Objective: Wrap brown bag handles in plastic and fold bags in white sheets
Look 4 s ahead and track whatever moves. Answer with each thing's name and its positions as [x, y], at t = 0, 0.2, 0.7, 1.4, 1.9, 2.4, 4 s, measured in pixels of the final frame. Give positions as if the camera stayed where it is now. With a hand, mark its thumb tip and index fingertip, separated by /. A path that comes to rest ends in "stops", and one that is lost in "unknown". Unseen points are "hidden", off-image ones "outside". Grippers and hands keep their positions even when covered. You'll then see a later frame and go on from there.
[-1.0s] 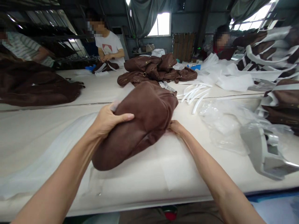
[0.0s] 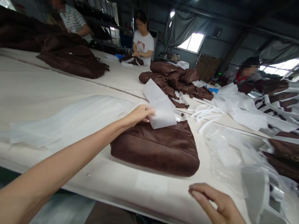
brown leather handbag: [156, 146] [156, 146] [159, 142] [159, 142] [157, 141] [160, 138] [154, 139]
short white foam strip: [164, 113] [168, 106] stops
left hand: [156, 111]/[154, 113] [143, 116]/[140, 104] [146, 150]/[149, 140] [132, 141]/[135, 142] [125, 142]/[129, 146] [119, 148]/[122, 152] [150, 152]/[160, 140]
right hand: [198, 188]/[192, 181] [196, 170]/[198, 153] [188, 159]/[191, 155] [177, 156]/[177, 155] [187, 160]/[182, 158] [194, 163]/[182, 157] [165, 146]/[172, 132]

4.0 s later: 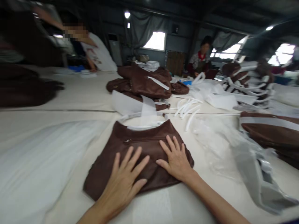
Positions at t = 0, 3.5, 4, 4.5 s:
brown leather handbag: [140, 156] [140, 156] [140, 156] [142, 150]
long white foam sheet: hidden [101, 91] [185, 206] [158, 191]
left hand: [141, 178]/[148, 160] [145, 199]/[150, 174] [148, 188]/[154, 168] [148, 169]/[146, 169]
right hand: [157, 162]/[160, 142] [124, 86]/[123, 82] [196, 169]/[201, 176] [179, 199]/[186, 198]

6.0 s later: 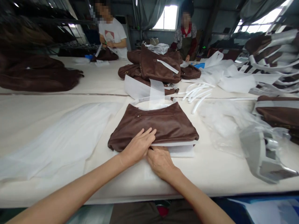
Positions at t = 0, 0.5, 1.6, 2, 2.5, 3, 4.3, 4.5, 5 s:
brown leather handbag: [153, 126] [149, 128] [151, 126] [151, 126] [155, 126] [153, 126] [149, 131] stops
short white foam strip: [157, 94] [157, 94] [157, 94] [157, 94] [157, 94] [157, 94] [157, 94] [155, 96] [154, 119]
long white foam sheet: [166, 149] [163, 148] [163, 148] [163, 148] [159, 153] stops
white foam rod: hidden hidden [197, 90] [230, 151] [157, 146] hidden hidden hidden hidden
right hand: [148, 154]/[147, 154] [194, 140]/[189, 134] [194, 93]/[196, 93] [204, 159]/[204, 158] [128, 151]/[130, 155] [148, 159]/[146, 160] [157, 94]/[159, 96] [154, 91]/[156, 94] [158, 129]/[153, 128]

